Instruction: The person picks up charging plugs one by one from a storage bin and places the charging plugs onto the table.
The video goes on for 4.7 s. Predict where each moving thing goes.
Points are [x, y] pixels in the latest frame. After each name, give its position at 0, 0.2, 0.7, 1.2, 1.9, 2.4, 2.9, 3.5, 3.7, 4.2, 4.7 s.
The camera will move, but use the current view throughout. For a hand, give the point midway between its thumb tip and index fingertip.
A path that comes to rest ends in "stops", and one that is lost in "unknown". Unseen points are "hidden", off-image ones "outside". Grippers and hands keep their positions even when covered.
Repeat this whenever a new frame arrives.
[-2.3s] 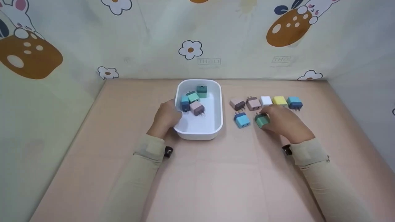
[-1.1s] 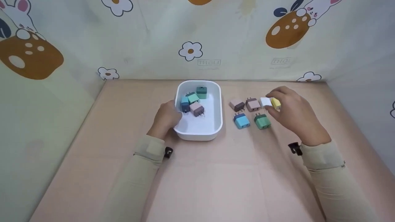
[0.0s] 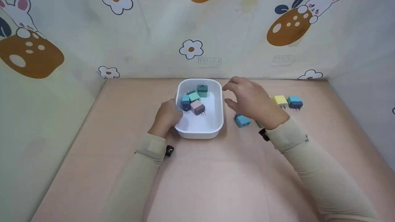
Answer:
pink and mauve charging plug: [197, 108] [197, 108] hidden hidden hidden hidden [195, 109] [198, 105] [202, 104] [212, 100] [228, 97]
right hand: [222, 98] [211, 103] [191, 116] [190, 115] [192, 111] [193, 113] [191, 112] [192, 107] [196, 105] [207, 103] [223, 99]

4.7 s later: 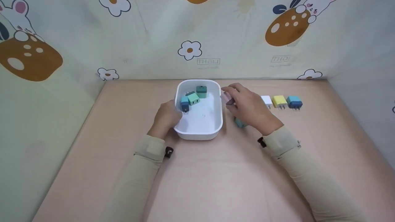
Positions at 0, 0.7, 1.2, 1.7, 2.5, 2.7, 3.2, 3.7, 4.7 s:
pink and mauve charging plug: [227, 98] [248, 97] [257, 96] [275, 95] [278, 100] [278, 102] [277, 108] [277, 113] [275, 117]
right hand: [222, 100] [243, 99] [253, 97] [269, 99] [272, 106] [272, 107] [273, 112] [273, 117] [270, 122]

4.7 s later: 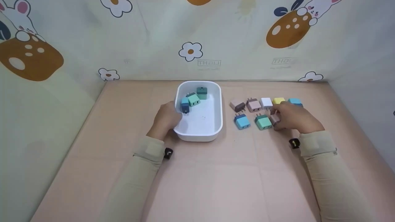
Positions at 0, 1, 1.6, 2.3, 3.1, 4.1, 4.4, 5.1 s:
right hand: [270, 124] [270, 125] [270, 125] [270, 124] [272, 115] [258, 105] [256, 107] [243, 113]

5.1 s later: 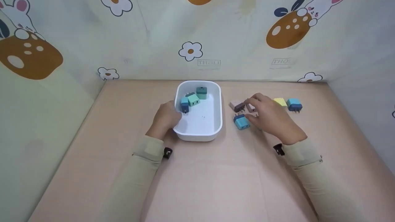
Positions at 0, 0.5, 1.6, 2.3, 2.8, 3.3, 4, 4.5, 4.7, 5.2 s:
blue and navy charging plug: [185, 105] [185, 105] [185, 105] [185, 105] [180, 108] [186, 113] [198, 117] [203, 120] [207, 122] hidden
right hand: [242, 113] [233, 117] [194, 108] [186, 109] [182, 114] [188, 113] [194, 118] [200, 121] [198, 124] [192, 124]

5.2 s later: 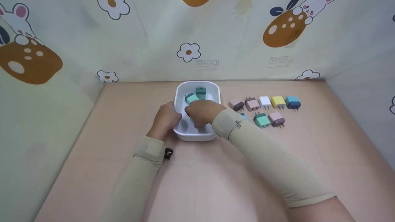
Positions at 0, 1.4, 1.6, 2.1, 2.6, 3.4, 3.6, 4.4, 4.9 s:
blue and navy charging plug: hidden [220, 107] [228, 107] [245, 109] [266, 106] [284, 104] [287, 105] [291, 111] [290, 113]
right hand: [192, 124] [212, 112] [219, 112] [236, 114] [257, 110] [277, 108] [279, 109] [284, 114] [283, 117]

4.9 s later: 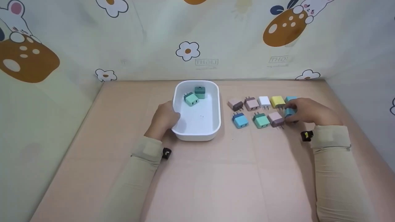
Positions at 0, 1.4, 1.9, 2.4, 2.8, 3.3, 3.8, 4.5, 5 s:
right hand: [282, 117] [281, 120] [282, 118] [282, 99] [278, 93] unknown

